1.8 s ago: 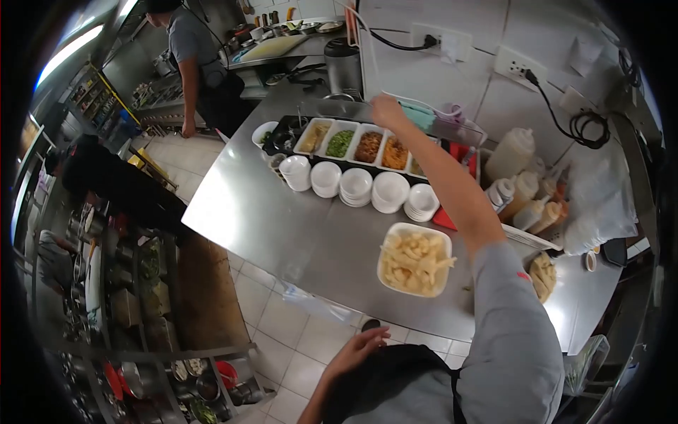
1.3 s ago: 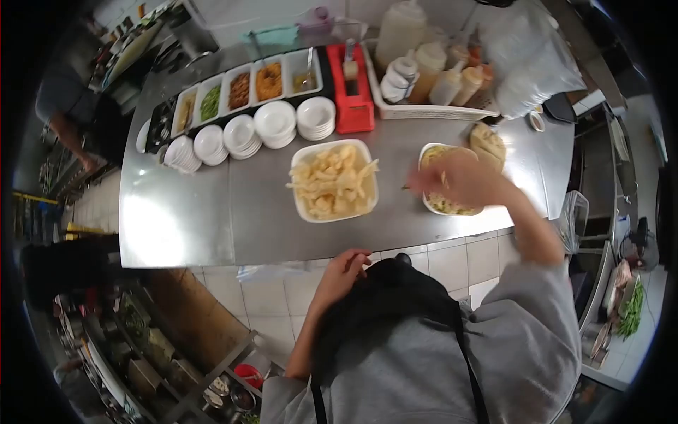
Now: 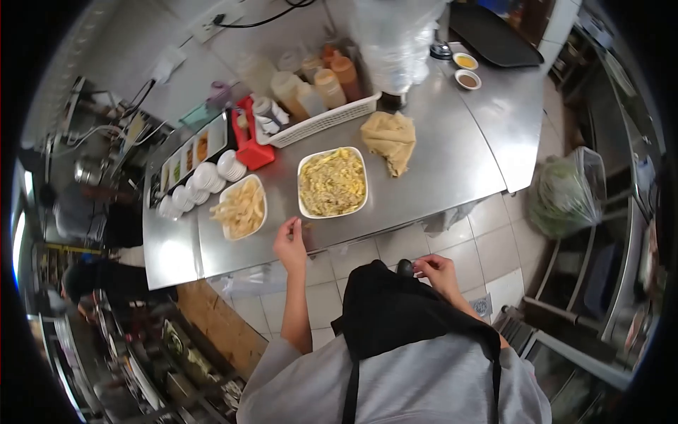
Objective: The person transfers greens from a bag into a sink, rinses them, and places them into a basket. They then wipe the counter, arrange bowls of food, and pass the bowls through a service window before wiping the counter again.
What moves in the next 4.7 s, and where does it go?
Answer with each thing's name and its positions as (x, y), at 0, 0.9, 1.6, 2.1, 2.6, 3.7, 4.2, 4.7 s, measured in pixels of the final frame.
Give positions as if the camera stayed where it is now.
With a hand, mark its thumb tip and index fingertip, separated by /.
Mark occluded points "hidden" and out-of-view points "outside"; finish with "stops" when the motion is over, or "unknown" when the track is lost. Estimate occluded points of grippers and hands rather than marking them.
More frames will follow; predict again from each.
white square bowl of egg fried rice: (333, 183) (333, 183) (333, 183) (333, 183) (333, 183) (331, 181) (332, 171) (348, 191)
tan wiping cloth: (390, 139) (390, 139) (390, 139) (390, 139) (390, 139) (366, 161) (368, 196) (324, 159)
clear plastic bag of greens: (565, 194) (565, 194) (585, 184) (572, 191) stops
left hand: (299, 222)/(296, 221) (553, 224)/(555, 221) (617, 173)/(617, 174) (563, 190)/(560, 177) (521, 221)/(511, 218) (298, 202)/(305, 197) (319, 205)/(310, 196) (309, 205)/(316, 186)
right hand: (418, 261)/(416, 263) (552, 221)/(549, 219) (619, 183)/(618, 182) (605, 179)/(605, 168) (554, 195)/(538, 186) (357, 137)/(351, 136) (380, 171)/(370, 164) (328, 143)/(323, 157)

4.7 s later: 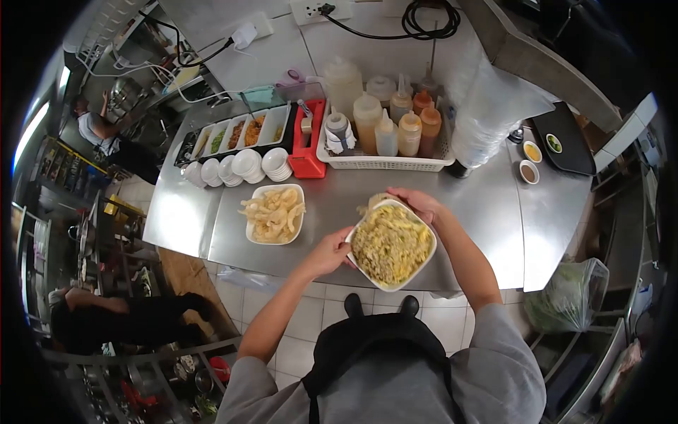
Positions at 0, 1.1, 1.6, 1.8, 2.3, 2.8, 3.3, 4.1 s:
white square bowl of egg fried rice: (391, 245) (375, 215) (401, 210) (455, 211) (565, 194) stops
tan wiping cloth: (377, 201) (413, 220) (405, 255) (481, 224) (477, 218) (478, 220) (474, 222) (509, 230)
left hand: (350, 246)/(362, 228) (341, 230)/(350, 233) (369, 233)/(375, 227) (419, 226)/(424, 223) (552, 200)/(548, 198) (544, 200)/(541, 201) (537, 211)/(539, 205) (494, 242)/(497, 232)
right hand: (389, 190)/(379, 202) (428, 195)/(406, 193) (452, 235)/(431, 218) (500, 218)/(479, 205) (481, 253)/(485, 238) (481, 250)/(485, 235) (482, 250)/(488, 235) (523, 206)/(519, 200)

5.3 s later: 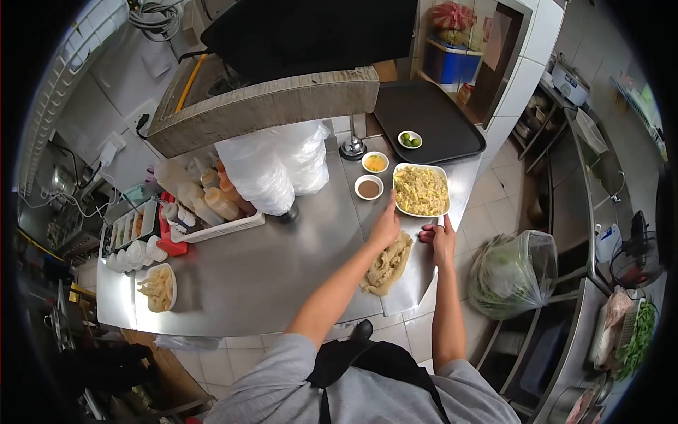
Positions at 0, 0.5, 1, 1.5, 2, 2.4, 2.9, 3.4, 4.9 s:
white square bowl of fried strips: (160, 287) (160, 287) (160, 287) (157, 289) (165, 303) (166, 299) (172, 294) (166, 292) (186, 306)
tan wiping cloth: (388, 265) (378, 261) (251, 292) (142, 290) (108, 292) (108, 292) (138, 282) (153, 297) (170, 282)
left hand: (394, 219)/(391, 195) (373, 253)/(376, 241) (285, 302)/(283, 295) (146, 306)/(152, 303) (149, 311)/(156, 304) (153, 311)/(158, 303) (154, 279)/(163, 281) (154, 299)/(160, 298) (174, 317)/(180, 314)
right hand: (435, 228)/(446, 214) (385, 261)/(390, 248) (279, 279)/(279, 282) (186, 266)/(190, 260) (153, 279)/(157, 275) (170, 276)/(176, 275) (177, 259)/(178, 258) (186, 271)/(181, 270) (196, 266)/(184, 279)

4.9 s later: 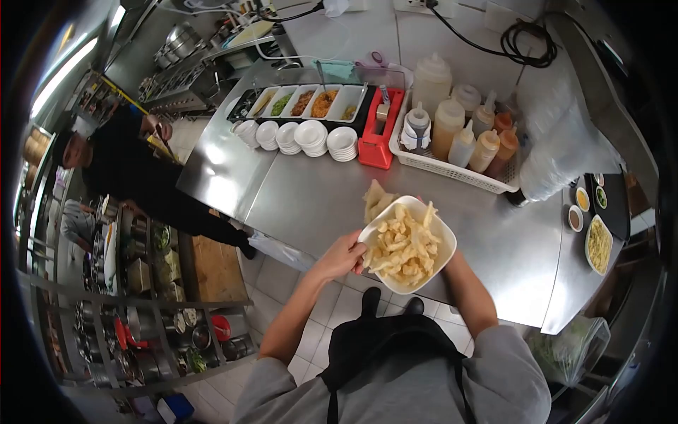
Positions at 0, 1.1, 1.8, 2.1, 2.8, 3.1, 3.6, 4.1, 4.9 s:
white square bowl of egg fried rice: (599, 245) (601, 247) (619, 246) (627, 220) (621, 202) stops
white square bowl of fried strips: (407, 245) (559, 269) (593, 257) (609, 240) (602, 254) stops
tan wiping cloth: (378, 200) (436, 208) stops
left hand: (364, 247)/(372, 245) (535, 261)/(535, 263) (577, 253)/(575, 255) (597, 237)/(594, 238) (590, 253)/(587, 252) (590, 254)/(585, 253) (535, 275)/(535, 258) (510, 279)/(498, 259) (505, 280)/(499, 260)
right hand: (423, 199)/(399, 206) (605, 274)/(597, 269) (619, 267)/(615, 264) (628, 238)/(624, 236) (644, 221)/(639, 222) unknown

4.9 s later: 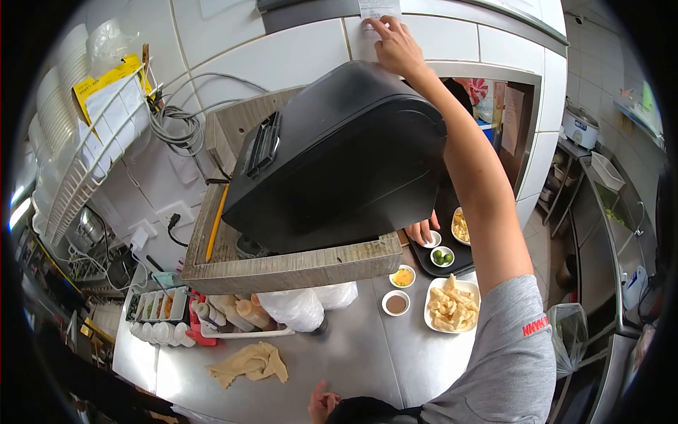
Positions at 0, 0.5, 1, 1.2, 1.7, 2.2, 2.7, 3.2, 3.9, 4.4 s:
tan wiping cloth: (249, 364) (249, 364) (248, 365) (254, 362) (225, 363) (163, 368) (139, 356) (142, 334) (153, 376) (238, 400)
left hand: (331, 396)/(319, 384) (331, 397)/(323, 385) (250, 365)/(240, 357) (250, 373)/(244, 364) outside (148, 388)/(141, 378) (122, 367)/(117, 359) (114, 371)/(110, 363) (108, 354)/(108, 346) (147, 402)/(145, 394)
right hand: (379, 41)/(366, 21) (397, 29)/(374, 8) unknown

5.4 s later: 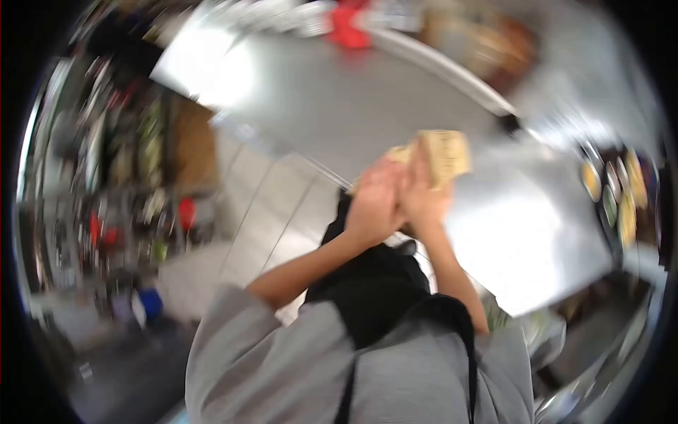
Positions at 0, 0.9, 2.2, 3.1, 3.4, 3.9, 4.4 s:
tan wiping cloth: (434, 159) (556, 280) (590, 274) (562, 281) (616, 253) (611, 139) (628, 228)
left hand: (411, 208)/(400, 168) (548, 282)/(568, 257) (570, 290)/(589, 275) (550, 287)/(550, 271) (614, 265)/(612, 249) (580, 256)/(569, 240) (556, 271)/(550, 259)
right hand: (406, 174)/(425, 148) (575, 260)/(590, 259) (594, 270)/(602, 273) (554, 299)/(566, 282) (623, 247)/(624, 238) (605, 135)/(607, 125) (624, 220)/(629, 221)

